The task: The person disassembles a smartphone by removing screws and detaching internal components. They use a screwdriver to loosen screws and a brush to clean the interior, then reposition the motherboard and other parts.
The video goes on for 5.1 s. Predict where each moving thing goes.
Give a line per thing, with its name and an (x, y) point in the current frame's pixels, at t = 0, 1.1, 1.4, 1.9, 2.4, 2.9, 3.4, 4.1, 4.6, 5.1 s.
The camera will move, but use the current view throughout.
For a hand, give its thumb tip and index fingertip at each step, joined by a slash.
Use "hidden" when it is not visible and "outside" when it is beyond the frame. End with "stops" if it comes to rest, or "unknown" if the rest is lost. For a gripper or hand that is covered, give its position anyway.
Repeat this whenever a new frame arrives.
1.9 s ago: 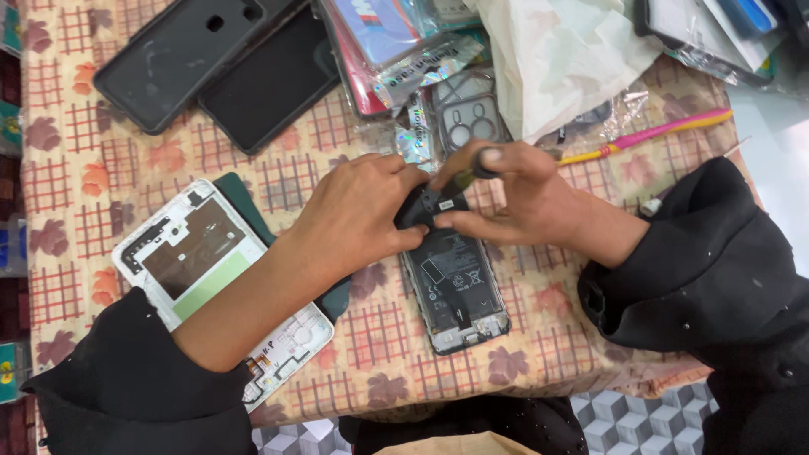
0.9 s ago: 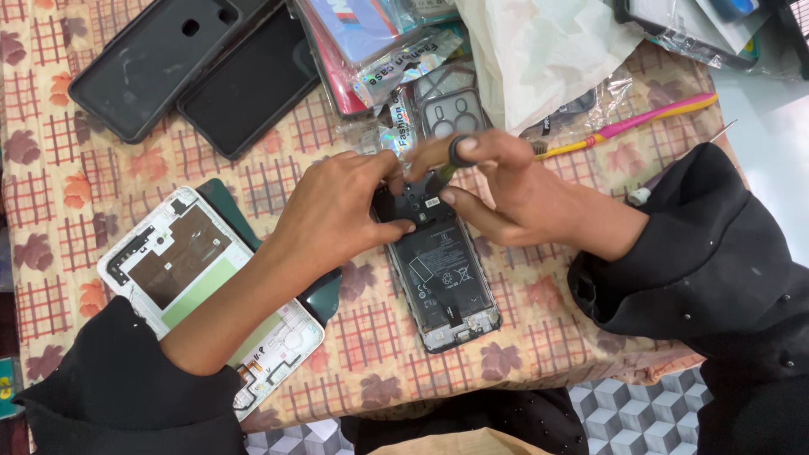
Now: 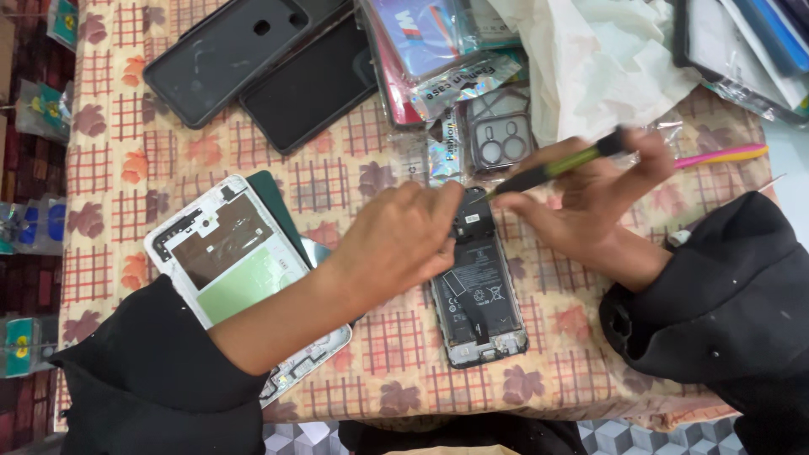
green and black screwdriver: (556, 167) (507, 192) (500, 201) (519, 193) (524, 200) (513, 194) (532, 187) (549, 162) (540, 156) (538, 167)
black motherboard cover plate: (469, 215) (469, 215) (469, 215) (469, 215) (469, 215) (469, 215) (472, 213) (457, 213) (423, 229) (401, 236)
left hand: (443, 241)/(441, 202) (452, 255)/(441, 202) (452, 249)/(447, 190) (449, 250)/(443, 198) (447, 253)/(435, 204) (425, 239)/(435, 202) (425, 238)/(434, 192) (441, 196)/(444, 186) (425, 226)/(439, 197) (410, 236)/(421, 196)
right hand: (500, 196)/(601, 144) (490, 210)/(544, 179) (485, 232)/(532, 192) (486, 212)/(546, 178) (503, 218)/(557, 187) (490, 225)/(554, 175) (494, 202)/(559, 157) (519, 189)/(611, 127) (512, 183)/(592, 125) (510, 190)/(581, 132)

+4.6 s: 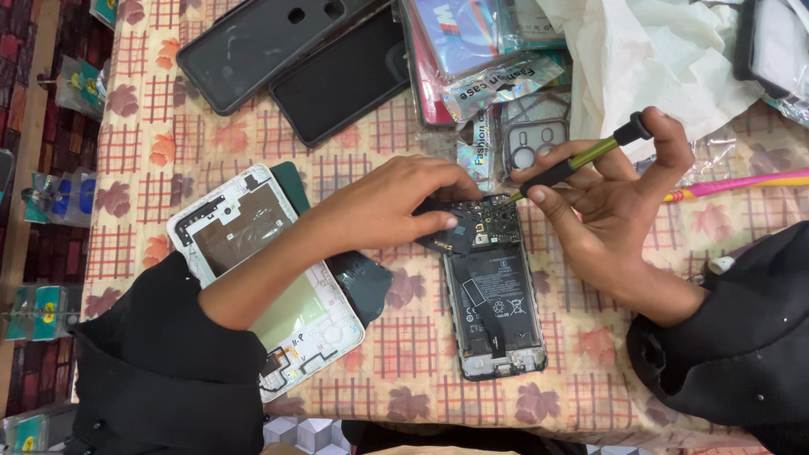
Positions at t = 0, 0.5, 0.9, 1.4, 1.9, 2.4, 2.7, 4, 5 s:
green and black screwdriver: (576, 162) (573, 172) (579, 173) (602, 273) (624, 267) (607, 288) (594, 301) (570, 272) (585, 234)
black motherboard cover plate: (450, 227) (428, 233) (398, 210) (359, 179) (359, 179) (359, 179) (359, 179) hidden (373, 207)
left hand: (450, 226)/(466, 197) (434, 234)/(448, 195) (377, 182)/(393, 150) (447, 254)/(466, 198) (453, 262)/(486, 231) (453, 260)/(483, 230) (452, 259)/(482, 231) (421, 224)/(457, 179) (380, 212)/(379, 193)
right hand: (544, 188)/(636, 132) (540, 194)/(624, 138) (541, 192)/(636, 146) (527, 273)/(524, 257) (548, 247)/(563, 247) (528, 271)/(542, 261) (517, 282)/(530, 263) (523, 271)/(528, 250) (529, 226)/(551, 198)

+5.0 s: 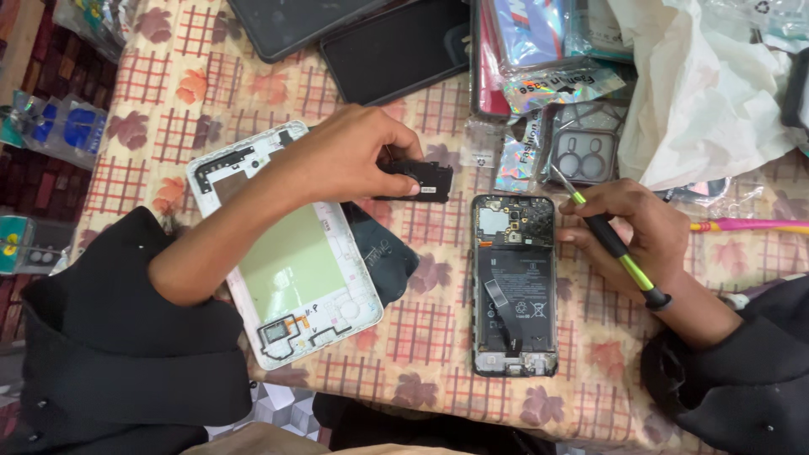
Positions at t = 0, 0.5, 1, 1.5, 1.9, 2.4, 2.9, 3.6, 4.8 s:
green and black screwdriver: (614, 245) (607, 204) (495, 162) (490, 192) (481, 202) (453, 200) (425, 196) (414, 206) (457, 181)
black motherboard cover plate: (418, 181) (416, 178) (415, 181) (416, 179) (414, 177) (411, 176) (399, 177) (421, 190) (419, 178)
right hand: (558, 228)/(588, 205) (563, 205)/(604, 175) (471, 173)/(537, 145) (460, 192)/(504, 189) (451, 193)/(488, 206) (439, 216)/(450, 220) (426, 222)/(433, 204) (433, 212)/(414, 214) (442, 194)/(474, 176)

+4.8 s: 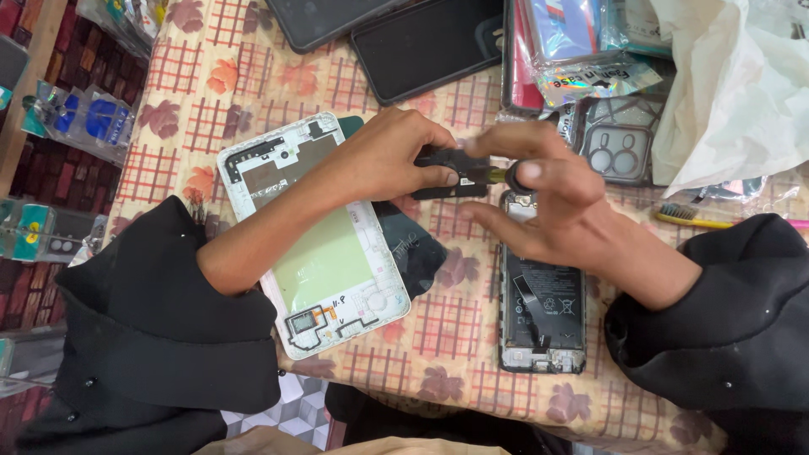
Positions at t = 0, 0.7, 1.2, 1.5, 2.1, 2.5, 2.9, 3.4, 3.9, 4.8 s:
green and black screwdriver: (498, 176) (494, 176) (570, 156) (633, 99) (605, 165) (579, 213) (564, 213) (559, 222) (518, 213) (500, 216)
black motherboard cover plate: (453, 173) (450, 174) (455, 173) (468, 169) (472, 174) (472, 181) (473, 180) (474, 179) (474, 179) (466, 178)
left hand: (453, 179)/(451, 167) (453, 181)/(447, 173) (450, 181)/(457, 161) (425, 188)/(455, 157) (446, 175)/(464, 164) (459, 196)/(464, 176) (460, 193)/(467, 178) stops
right hand: (477, 190)/(523, 170) (478, 200)/(523, 172) (556, 168)/(610, 103) (597, 133)/(732, 96) (556, 174)/(697, 154) (672, 223)/(556, 200) (559, 237)/(553, 207) (531, 237)/(539, 209) (506, 234)/(522, 204) (510, 234)/(509, 234)

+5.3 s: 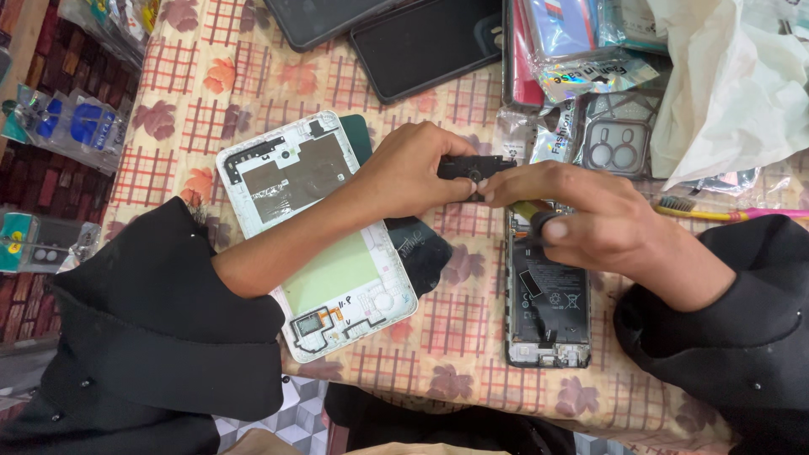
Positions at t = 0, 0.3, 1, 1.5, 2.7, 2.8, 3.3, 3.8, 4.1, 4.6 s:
green and black screwdriver: (525, 210) (526, 205) (596, 182) (536, 212) (524, 216) (519, 222) (539, 202) (525, 223) (516, 228) (537, 223)
right hand: (521, 232)/(536, 230) (505, 218)/(534, 221) (554, 189)/(640, 168) (509, 218)/(541, 214) (518, 243)/(535, 239) (523, 246)/(527, 245) (513, 221)/(544, 212) (544, 248)/(514, 206) (542, 271)/(536, 245) (533, 252)/(554, 247)

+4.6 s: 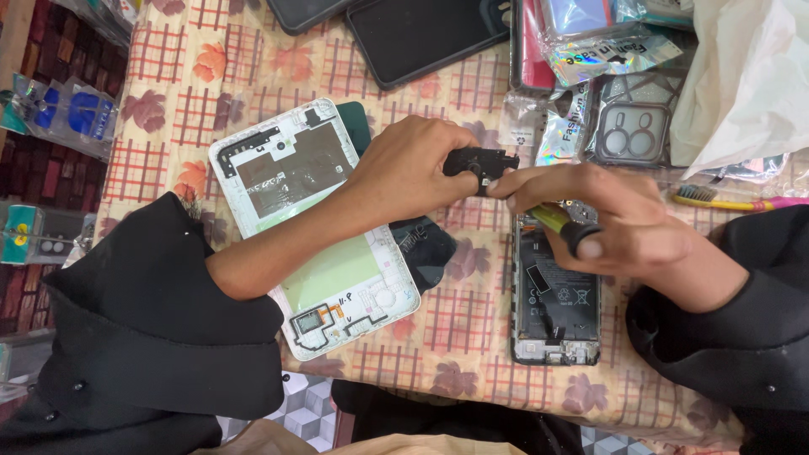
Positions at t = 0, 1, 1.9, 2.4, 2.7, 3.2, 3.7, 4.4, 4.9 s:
green and black screwdriver: (549, 216) (635, 156) (616, 167) (609, 170) (732, 171) (685, 231) (625, 222) (607, 201) (629, 192)
black motherboard cover plate: (480, 167) (475, 139) (473, 145) (469, 150) (435, 137) (432, 130) stops
left hand: (470, 182)/(470, 166) (452, 149)/(449, 141) (444, 140)/(452, 131) (447, 147)/(466, 128) (438, 139)/(431, 110) (508, 220)/(507, 184) (503, 292)/(527, 245) (504, 284)/(524, 260) (500, 279)/(525, 260)
right hand: (544, 247)/(566, 244) (593, 171)/(724, 133) (558, 177)/(680, 159) (553, 182)/(668, 152) (657, 187)/(719, 166) (679, 242)/(636, 220) (586, 253)/(603, 222) (567, 231)/(586, 205) (560, 226)/(606, 202)

